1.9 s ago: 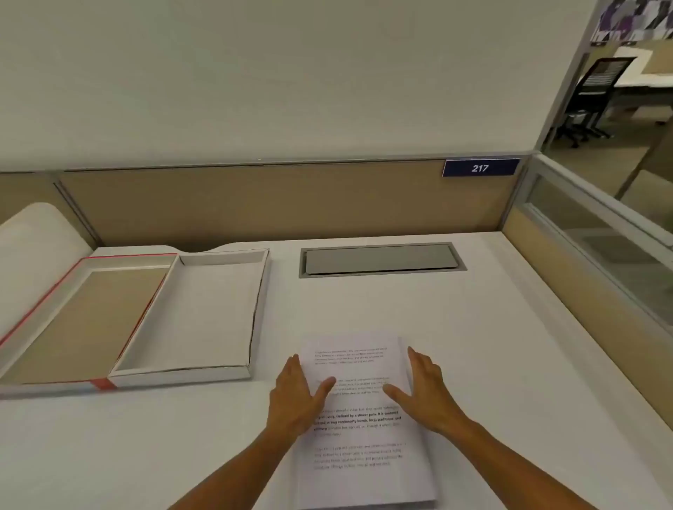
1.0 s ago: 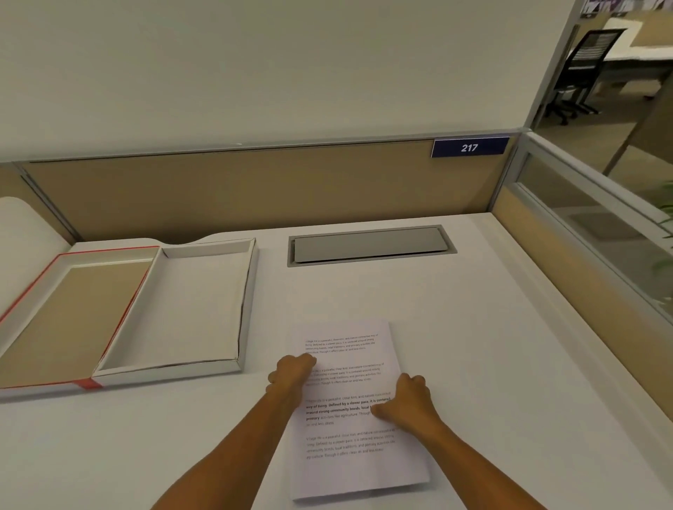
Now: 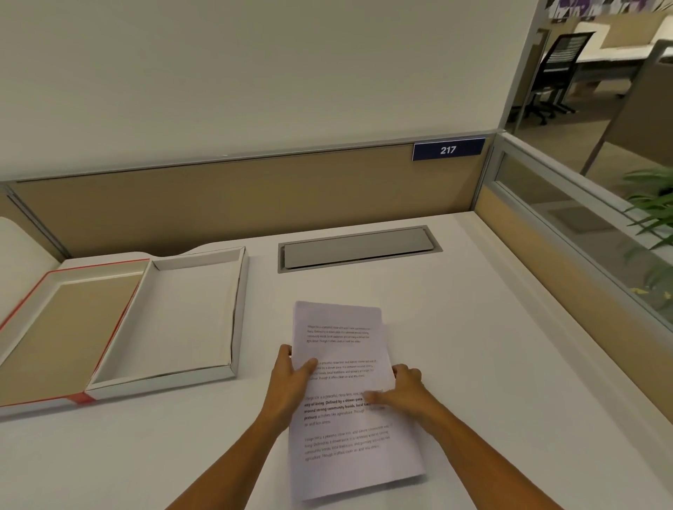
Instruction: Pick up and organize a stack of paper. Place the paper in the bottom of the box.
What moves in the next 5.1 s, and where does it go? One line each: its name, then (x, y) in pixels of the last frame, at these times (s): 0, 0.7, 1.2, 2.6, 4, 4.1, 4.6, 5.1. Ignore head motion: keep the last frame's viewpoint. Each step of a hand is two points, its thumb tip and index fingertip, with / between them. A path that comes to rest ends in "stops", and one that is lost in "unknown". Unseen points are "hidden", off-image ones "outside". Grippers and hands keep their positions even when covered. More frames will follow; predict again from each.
stack of printed paper: (348, 395) (352, 349) (351, 355) (350, 354) (353, 351) (351, 355) (295, 350) (191, 327)
left hand: (316, 359)/(306, 353) (315, 347)/(299, 322) (322, 359)/(307, 339) (317, 372)/(307, 352) (311, 351)/(305, 345) (310, 355)/(303, 349) (256, 349)/(256, 345) (167, 328)/(162, 329)
right hand: (359, 395)/(388, 371) (383, 337)/(377, 327) (376, 350)/(373, 333) (375, 356)/(376, 342) (392, 331)/(384, 331) (392, 335)/(381, 334) (336, 328)/(329, 343) (240, 307)/(233, 322)

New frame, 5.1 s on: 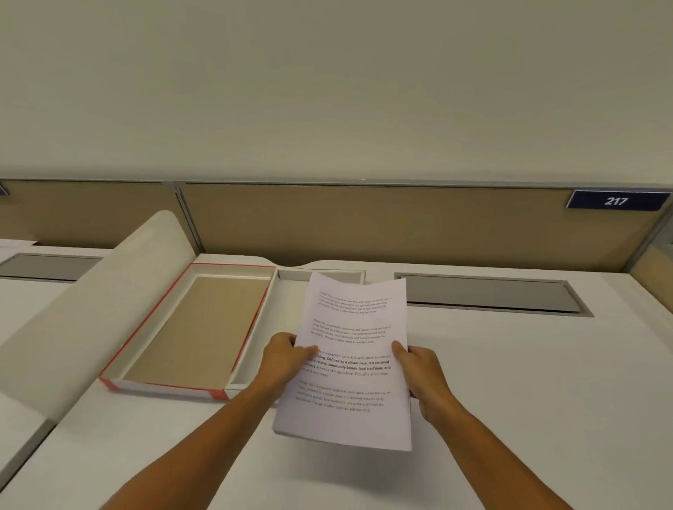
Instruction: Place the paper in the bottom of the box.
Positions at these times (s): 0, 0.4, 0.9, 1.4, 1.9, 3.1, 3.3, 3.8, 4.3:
stack of printed paper: (350, 358) (319, 327) (313, 320) (310, 323) (310, 326) stops
left hand: (318, 350)/(312, 350) (291, 325)/(285, 327) (287, 317)/(282, 317) (287, 319)/(280, 320) (285, 314)/(280, 319) (299, 336)/(283, 320) (292, 368)/(281, 316) (290, 378)/(284, 319) (291, 373)/(284, 318)
right hand: (395, 346)/(385, 360) (358, 316)/(351, 331) (346, 309)/(344, 319) (343, 313)/(341, 321) (340, 320)/(337, 323) (323, 321)/(352, 299) (319, 308)/(333, 291) (309, 283)/(325, 279) (305, 287)/(325, 287)

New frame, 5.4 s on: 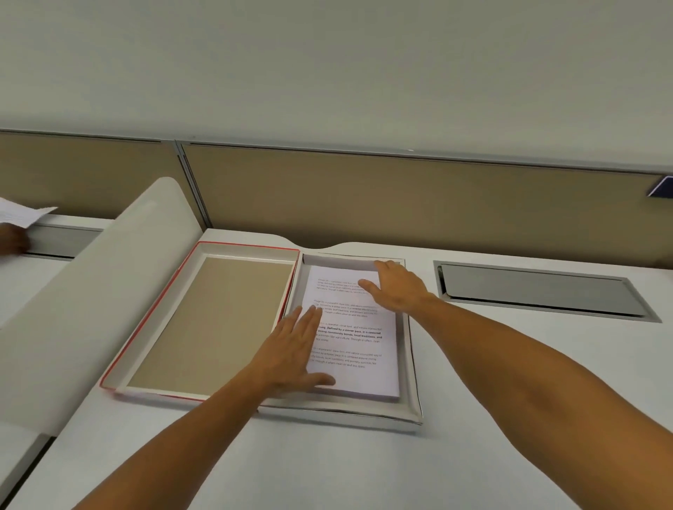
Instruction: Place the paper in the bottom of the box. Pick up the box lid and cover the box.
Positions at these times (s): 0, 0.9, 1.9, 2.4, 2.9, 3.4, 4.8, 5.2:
left hand: (339, 375)/(320, 306) (445, 340)/(395, 242) outside unknown
right hand: (360, 281)/(376, 263) (458, 314)/(481, 241) outside outside outside (440, 184)/(461, 106) unknown

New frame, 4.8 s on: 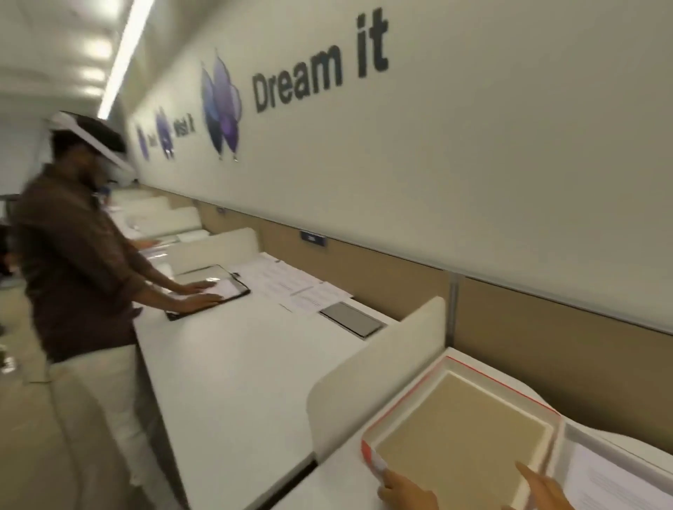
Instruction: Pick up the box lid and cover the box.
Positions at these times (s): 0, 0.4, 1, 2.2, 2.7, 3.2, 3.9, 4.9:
red-edged box lid: hidden hidden (558, 428) outside outside outside outside outside

